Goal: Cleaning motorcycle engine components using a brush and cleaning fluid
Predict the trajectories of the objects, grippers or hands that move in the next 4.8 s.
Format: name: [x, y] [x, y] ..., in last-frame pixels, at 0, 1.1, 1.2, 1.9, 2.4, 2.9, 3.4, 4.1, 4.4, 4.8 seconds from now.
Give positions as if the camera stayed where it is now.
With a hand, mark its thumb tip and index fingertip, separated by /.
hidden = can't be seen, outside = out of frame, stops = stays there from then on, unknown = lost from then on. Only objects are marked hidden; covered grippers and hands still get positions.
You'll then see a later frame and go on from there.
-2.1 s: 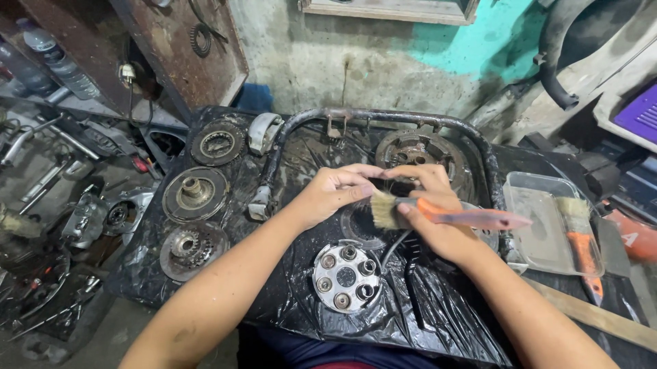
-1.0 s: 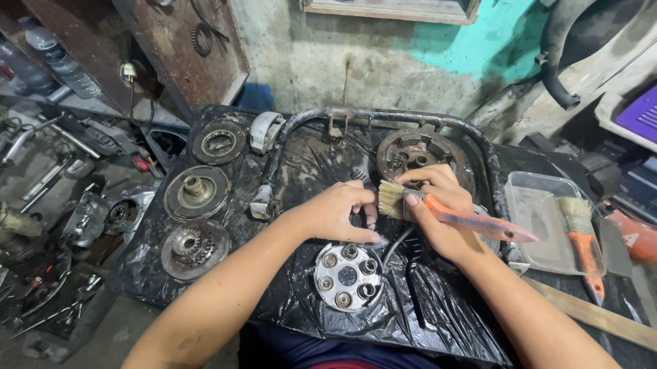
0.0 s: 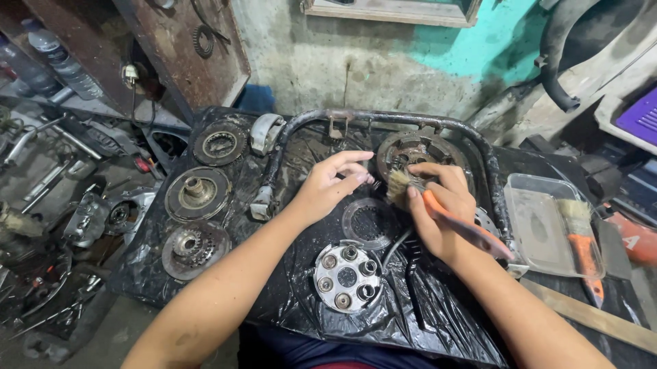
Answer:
orange-handled paintbrush: [443, 212] [440, 208] [433, 217] [427, 226] [431, 225] [438, 216] [430, 222] [439, 218] [430, 221] [436, 223]
left hand: [365, 177]/[372, 153] [368, 182]/[372, 153] [367, 183]/[371, 154] [365, 179]/[370, 155] [371, 187]/[377, 163] [369, 180]/[374, 158] [365, 172]/[369, 152] [374, 202]/[380, 172] stops
right hand: [411, 189]/[427, 208] [410, 185]/[429, 202] [396, 200]/[420, 209] [386, 212]/[411, 221] [392, 209]/[415, 220] [405, 197]/[420, 209] [391, 207]/[415, 223] [409, 201]/[422, 217] [397, 204]/[419, 222] [403, 203]/[420, 221]

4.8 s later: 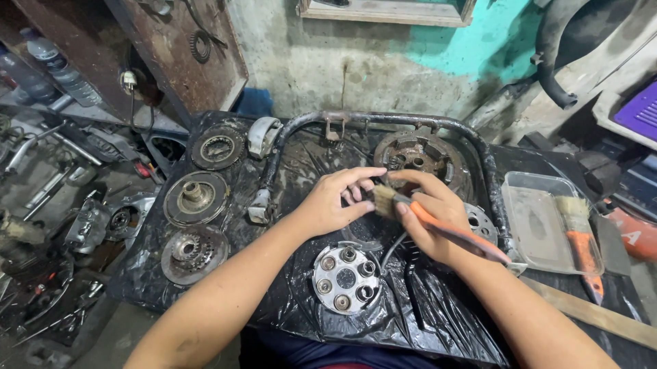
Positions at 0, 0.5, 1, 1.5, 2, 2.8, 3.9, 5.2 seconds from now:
orange-handled paintbrush: [433, 221] [435, 222] [416, 225] [417, 227] [434, 214] [429, 220] [440, 215] [432, 220]
small metal coil spring: [370, 192] [367, 198] [353, 206] [354, 199] [365, 193] [382, 181] [372, 182] [362, 190]
left hand: [374, 206]/[381, 171] [375, 215]/[383, 169] [371, 220]/[385, 170] [377, 220]/[376, 141] [380, 228]/[368, 138] [354, 183]/[363, 138] [355, 175]/[362, 140] [358, 174]/[364, 144]
right hand: [400, 203]/[418, 220] [402, 205]/[421, 219] [376, 220]/[406, 218] [374, 223]/[400, 213] [404, 189]/[429, 203] [393, 202]/[411, 209] [410, 195]/[420, 202] [393, 205]/[406, 211]

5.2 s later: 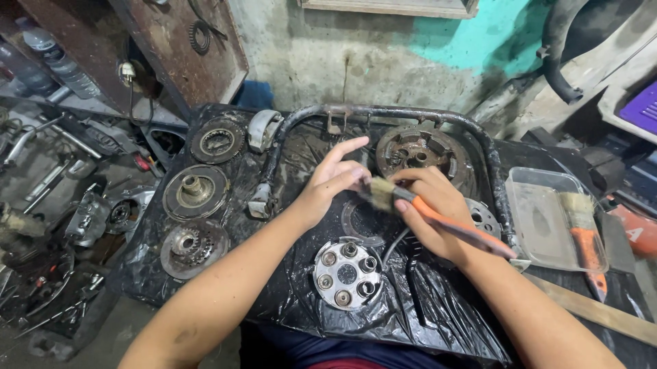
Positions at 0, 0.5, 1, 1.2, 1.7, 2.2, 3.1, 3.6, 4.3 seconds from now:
orange-handled paintbrush: [435, 216] [437, 218] [443, 212] [435, 218] [445, 214] [445, 214] [443, 215] [454, 208] [425, 159]
small metal coil spring: [364, 186] [365, 186] [371, 184] [369, 184] [371, 202] [331, 248] [330, 256] stops
left hand: [360, 170]/[367, 138] [363, 172]/[374, 147] [369, 185]/[375, 152] [364, 177]/[367, 144] [372, 197]/[384, 160] [335, 259]/[356, 227] [323, 265]/[362, 242] [365, 179]/[363, 166] [361, 165]/[362, 150]
right hand: [396, 201]/[409, 208] [398, 204]/[411, 212] [410, 191]/[414, 196] [397, 205]/[413, 215] [409, 192]/[414, 192] [411, 190]/[415, 197] [409, 193]/[423, 208] [430, 182]/[427, 190] [404, 132]/[398, 144]

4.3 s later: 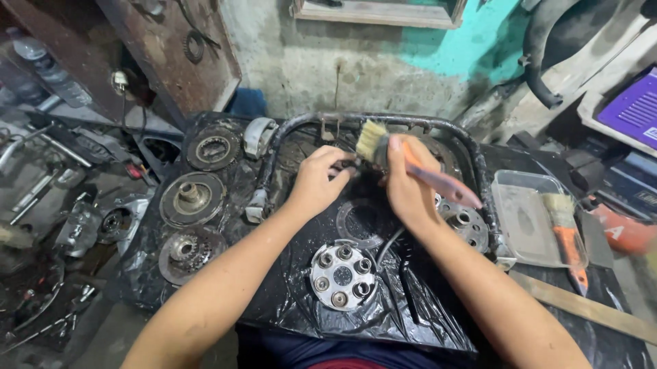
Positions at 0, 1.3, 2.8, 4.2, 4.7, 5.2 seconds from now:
orange-handled paintbrush: [414, 164] [403, 171] [395, 175] [408, 180] [396, 184] [378, 188]
left hand: [353, 170]/[354, 156] [349, 163]/[353, 153] [345, 158]/[348, 147] [362, 171]/[359, 146] [335, 152]/[344, 137] [339, 155]/[342, 146]
right hand: [394, 139]/[388, 149] [374, 159]/[381, 150] [372, 163]/[373, 158] [387, 162]/[389, 153] [374, 170]/[373, 163] [356, 180]/[352, 171]

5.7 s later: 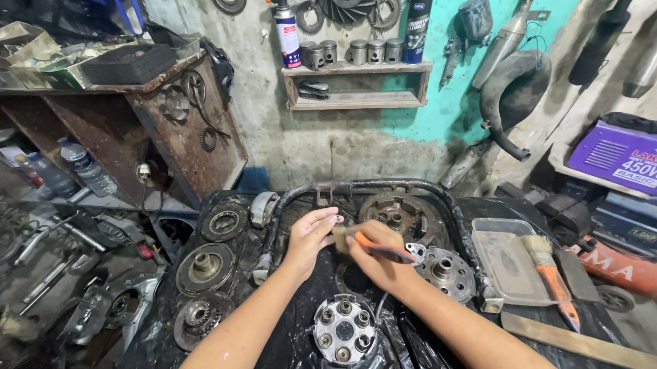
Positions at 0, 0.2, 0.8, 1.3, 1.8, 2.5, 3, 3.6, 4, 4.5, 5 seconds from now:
orange-handled paintbrush: [368, 244] [381, 236] [384, 236] [385, 242] [386, 237] [380, 244] [388, 241] [392, 236] [391, 236] [389, 238] [385, 237]
left hand: [336, 218]/[337, 209] [342, 223]/[340, 210] [341, 224]/[339, 207] [343, 226]/[341, 207] [339, 223]/[336, 204] [337, 222]/[335, 205] [341, 228]/[340, 209] [341, 225]/[338, 203] [346, 234]/[345, 208] [344, 230]/[342, 205] [342, 228]/[338, 203]
right hand: [348, 239]/[346, 235] [362, 222]/[360, 215] [364, 223]/[360, 221] [361, 232]/[359, 236] [369, 220]/[364, 213] [357, 231]/[353, 232] [367, 225]/[367, 241] [379, 217]/[371, 224] [373, 219]/[361, 214] [371, 220]/[364, 214] [366, 222]/[361, 214]

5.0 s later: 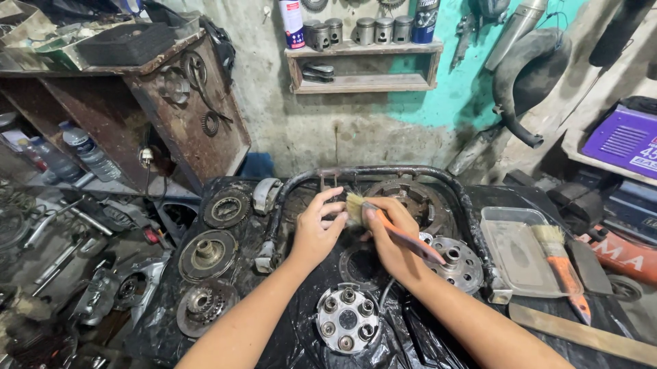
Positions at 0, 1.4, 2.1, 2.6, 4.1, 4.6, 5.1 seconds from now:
orange-handled paintbrush: [390, 225] [390, 218] [388, 221] [386, 221] [404, 219] [401, 224] [398, 221]
left hand: [346, 215]/[342, 189] [343, 213]/[337, 184] [344, 216]/[335, 182] [345, 217]/[340, 185] [358, 240]/[353, 221] [352, 222]/[347, 208] [350, 214]/[348, 208]
right hand: [371, 209]/[365, 201] [376, 206]/[374, 198] [370, 210]/[365, 199] [368, 210]/[366, 199] [387, 198]/[376, 195] [378, 202]/[368, 194] [381, 203]/[374, 191]

